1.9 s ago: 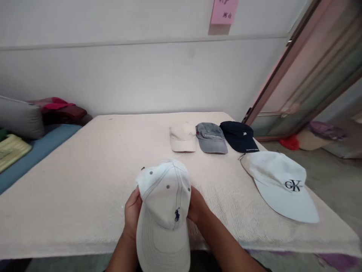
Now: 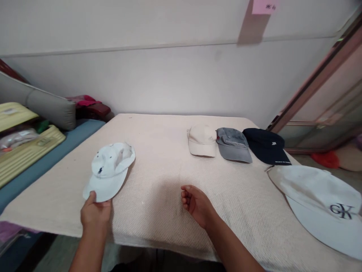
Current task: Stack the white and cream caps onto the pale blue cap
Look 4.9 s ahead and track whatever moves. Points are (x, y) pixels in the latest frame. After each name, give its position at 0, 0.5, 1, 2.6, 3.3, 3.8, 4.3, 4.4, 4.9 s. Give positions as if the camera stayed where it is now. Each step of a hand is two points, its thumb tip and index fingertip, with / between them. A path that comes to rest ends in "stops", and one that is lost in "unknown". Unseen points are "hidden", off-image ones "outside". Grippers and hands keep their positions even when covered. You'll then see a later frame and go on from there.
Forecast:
pale blue polo cap: (109, 171) (109, 174) (109, 179) stops
white CK cap: (321, 204) (321, 204) (321, 204) hidden (282, 185) (259, 192) (205, 225) (208, 227) (210, 252)
right hand: (186, 188)/(184, 189) (184, 193)/(183, 192) (206, 190)/(203, 187) unknown

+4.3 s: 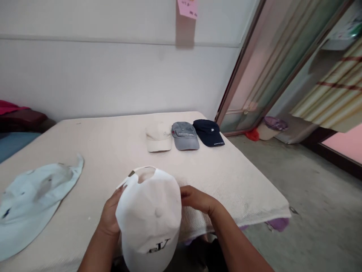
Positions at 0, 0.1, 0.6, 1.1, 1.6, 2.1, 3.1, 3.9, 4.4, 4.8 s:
white CK cap: (150, 218) (149, 219) (149, 240) (152, 242) (151, 238) (140, 234) (146, 192) (24, 196) stops
right hand: (178, 204)/(172, 202) (172, 192)/(166, 191) (149, 188)/(150, 190) (144, 197)/(148, 202) (151, 181)/(154, 192) (161, 176)/(162, 183) (171, 164)/(166, 160) (147, 180)/(145, 182) (150, 183)/(149, 184) (154, 184)/(153, 185)

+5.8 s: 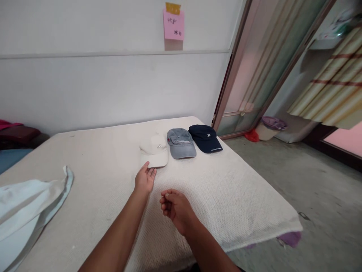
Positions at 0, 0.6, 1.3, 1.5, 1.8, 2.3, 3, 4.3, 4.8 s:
cream cap: (154, 150) (156, 185) (122, 234) (128, 238) (140, 261) (145, 263) (147, 269) (135, 255) (143, 244)
left hand: (148, 164)/(149, 162) (144, 225)/(145, 215) (91, 213)/(96, 207) (97, 229)/(102, 220) (119, 253)/(129, 232) (133, 230)/(140, 218) (141, 223)/(146, 222) (103, 213)/(116, 213) (112, 214)/(124, 209)
right hand: (166, 198)/(164, 194) (171, 186)/(168, 186) (154, 247)/(144, 238) (159, 235)/(149, 222) (156, 211)/(153, 213) (147, 221)/(146, 220) (137, 222)/(135, 224) (154, 196)/(149, 206) (162, 188)/(160, 187)

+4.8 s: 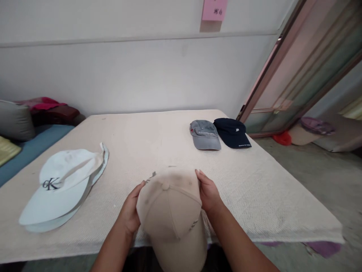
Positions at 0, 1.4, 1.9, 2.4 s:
cream cap: (172, 215) (63, 175) (62, 177) (60, 182)
left hand: (147, 185)/(156, 184) (29, 207)/(22, 204) unknown
right hand: (194, 171)/(191, 170) (183, 173)/(181, 174) (182, 174)/(180, 175) (197, 174)/(196, 175)

